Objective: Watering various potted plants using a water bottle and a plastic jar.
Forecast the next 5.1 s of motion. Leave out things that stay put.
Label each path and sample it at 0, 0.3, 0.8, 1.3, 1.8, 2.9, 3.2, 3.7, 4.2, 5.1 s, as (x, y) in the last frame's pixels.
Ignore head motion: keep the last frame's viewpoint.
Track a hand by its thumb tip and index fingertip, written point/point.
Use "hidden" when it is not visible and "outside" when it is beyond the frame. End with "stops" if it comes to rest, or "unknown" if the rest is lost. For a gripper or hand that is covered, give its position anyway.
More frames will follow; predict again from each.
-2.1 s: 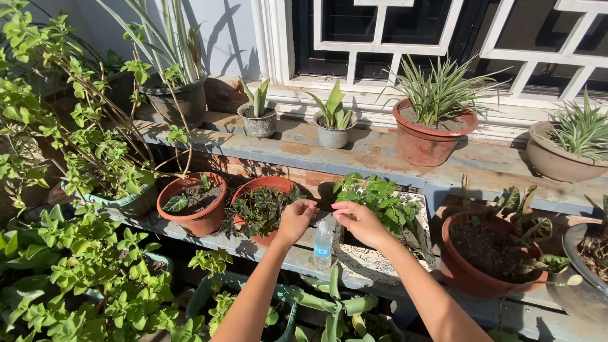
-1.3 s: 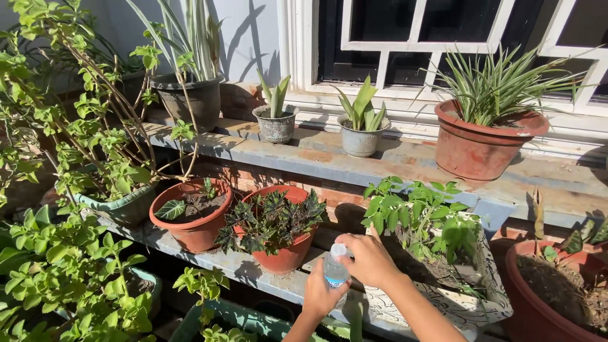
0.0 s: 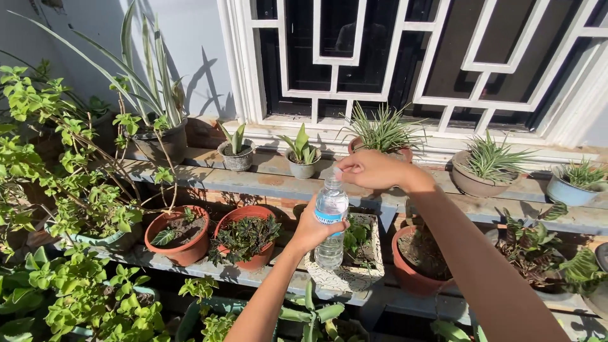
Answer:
clear plastic water bottle with blue label: (330, 221) (339, 220) (366, 213) (408, 219) (424, 213) (404, 248) (404, 248) (407, 249) (394, 235) (399, 232)
left hand: (346, 225)/(335, 197) (354, 222)/(339, 196) (383, 213)/(367, 186) (409, 182)/(398, 150) (416, 177)/(419, 156) (326, 255)/(323, 253) (322, 263)/(315, 257) (332, 288)/(317, 267) stops
right hand: (337, 177)/(334, 172) (341, 183)/(337, 164) (370, 240)/(381, 199) (388, 227)/(410, 205) (401, 222)/(444, 172) (400, 261)/(386, 223) (401, 254)/(383, 222) (404, 256)/(385, 222) (394, 245)/(374, 212) (398, 242)/(377, 209)

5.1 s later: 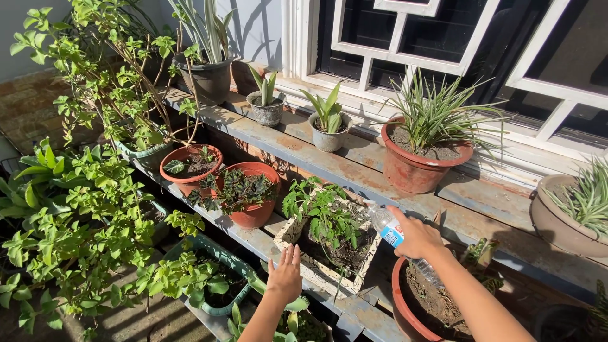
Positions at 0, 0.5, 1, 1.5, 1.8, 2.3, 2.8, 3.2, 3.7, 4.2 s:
clear plastic water bottle with blue label: (403, 244) (404, 280) (388, 277) (397, 272) (402, 276) (392, 264) (392, 269) (395, 273) (412, 285) (395, 221)
left hand: (299, 277)/(296, 246) (316, 283)/(315, 252) (310, 291)/(309, 258) (308, 288)/(306, 255) (312, 287)/(309, 256) (310, 284)/(308, 253) (309, 283)/(307, 253) (314, 287)/(313, 259) (339, 264)/(340, 266) (357, 172)/(350, 165)
right hand: (399, 257)/(389, 208) (401, 291)/(388, 238) (389, 291)/(373, 236) (395, 288)/(381, 233) (398, 292)/(383, 237) (387, 277)/(379, 222) (388, 279)/(372, 225) (392, 288)/(377, 232) (412, 299)/(393, 240) (385, 235)/(382, 153)

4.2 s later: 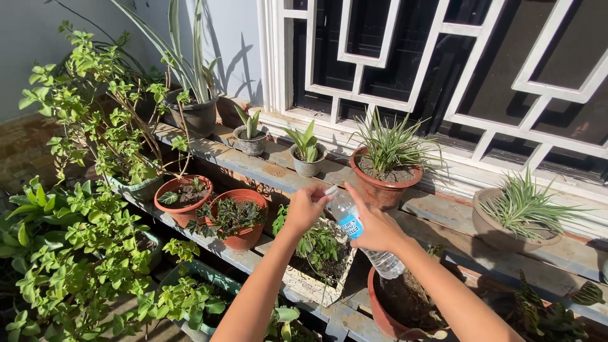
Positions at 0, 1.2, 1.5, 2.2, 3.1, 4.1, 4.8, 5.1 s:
clear plastic water bottle with blue label: (362, 235) (331, 210) (326, 204) (340, 186) (329, 181) (341, 188) (367, 187) (343, 190)
left hand: (331, 197)/(325, 192) (302, 189)/(298, 187) (295, 183)/(293, 183) (297, 180)/(296, 177) (298, 188)/(295, 189) (311, 200)/(311, 199) (327, 195)/(331, 192) (323, 203)/(326, 201)
right hand: (354, 246)/(348, 183) (340, 213)/(299, 176) (332, 204)/(288, 169) (331, 192)/(295, 163) (309, 177)/(281, 159) (332, 183)/(292, 160) (356, 189)/(318, 159) (331, 193)/(297, 157)

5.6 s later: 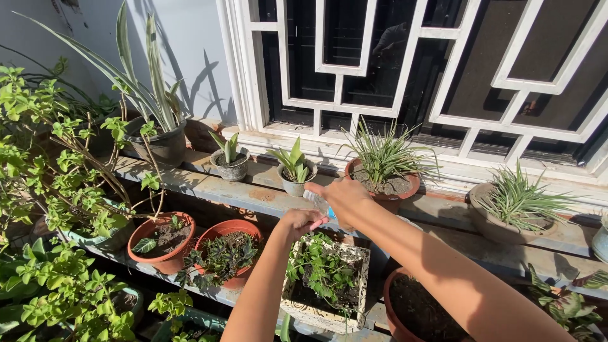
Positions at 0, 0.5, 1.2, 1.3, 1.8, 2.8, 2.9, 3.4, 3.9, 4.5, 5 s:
clear plastic water bottle with blue label: (359, 217) (363, 229) (334, 220) (322, 222) (354, 217) (390, 264) (395, 274) (404, 309) (405, 313) (413, 321) (414, 319)
left hand: (317, 218)/(320, 213) (329, 227)/(330, 227) (300, 222)/(295, 217) (289, 220)/(285, 210) (318, 214)/(316, 213) (348, 249)/(351, 250) (357, 266)/(358, 269) (349, 328)/(335, 301) (359, 301)/(360, 298) (319, 292)/(320, 273) (340, 314)/(354, 299)
right hand: (354, 218)/(307, 181) (363, 234)/(313, 193) (322, 228)/(280, 190) (323, 228)/(276, 192) (341, 217)/(302, 181) (375, 271)/(378, 201) (381, 280)/(393, 214) (391, 314)/(407, 261) (392, 318)/(407, 264) (401, 325)/(416, 271) (403, 325)/(416, 271)

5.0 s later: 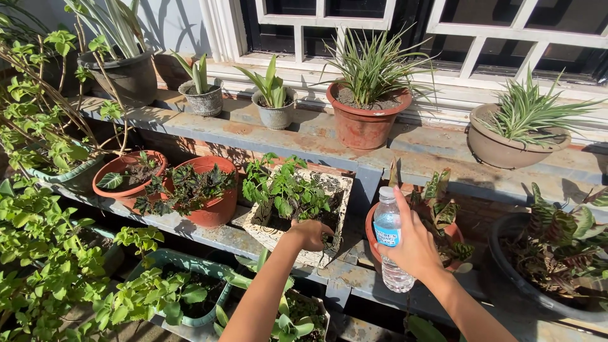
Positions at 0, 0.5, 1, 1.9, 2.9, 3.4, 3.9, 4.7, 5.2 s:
clear plastic water bottle with blue label: (392, 240) (386, 241) (387, 242) (383, 240) (380, 191) (386, 183) (366, 159) (350, 134) (353, 136)
left hand: (316, 246)/(334, 233) (327, 252)/(326, 241) (337, 248)/(336, 242) (327, 233)/(335, 226) (326, 184)/(329, 194) (338, 205)/(332, 208) (313, 162)/(309, 169) (311, 148)/(311, 153) (308, 149)/(306, 156)
right hand: (381, 248)/(398, 187) (373, 248)/(391, 184) (373, 248)/(391, 183) (381, 244)/(345, 182) (378, 194)/(316, 149) (378, 190)/(311, 155) (356, 164)/(297, 123) (332, 133)/(287, 104) (334, 136)/(285, 112)

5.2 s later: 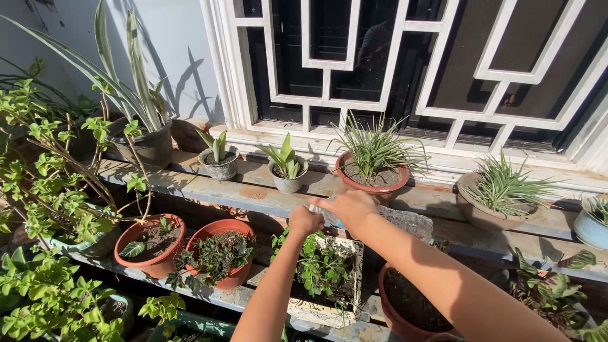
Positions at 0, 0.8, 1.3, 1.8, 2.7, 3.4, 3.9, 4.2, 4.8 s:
clear plastic water bottle with blue label: (371, 220) (363, 222) (394, 224) (511, 220) (565, 271) (519, 238) (510, 232) (484, 222) (546, 251)
left hand: (323, 218)/(322, 224) (323, 221)/(317, 228) (368, 228)/(361, 202) (478, 238)/(490, 224) (458, 258)/(456, 257) (441, 234)/(430, 233) (430, 228)/(428, 228) (412, 212)/(409, 212) (461, 238)/(461, 234)
right hand: (354, 219)/(310, 198) (349, 224)/(309, 193) (378, 230)/(388, 160) (483, 219)/(528, 165) (538, 277)/(484, 236) (494, 239)/(450, 209) (487, 238)/(444, 200) (462, 216)/(424, 187) (522, 255)/(469, 219)

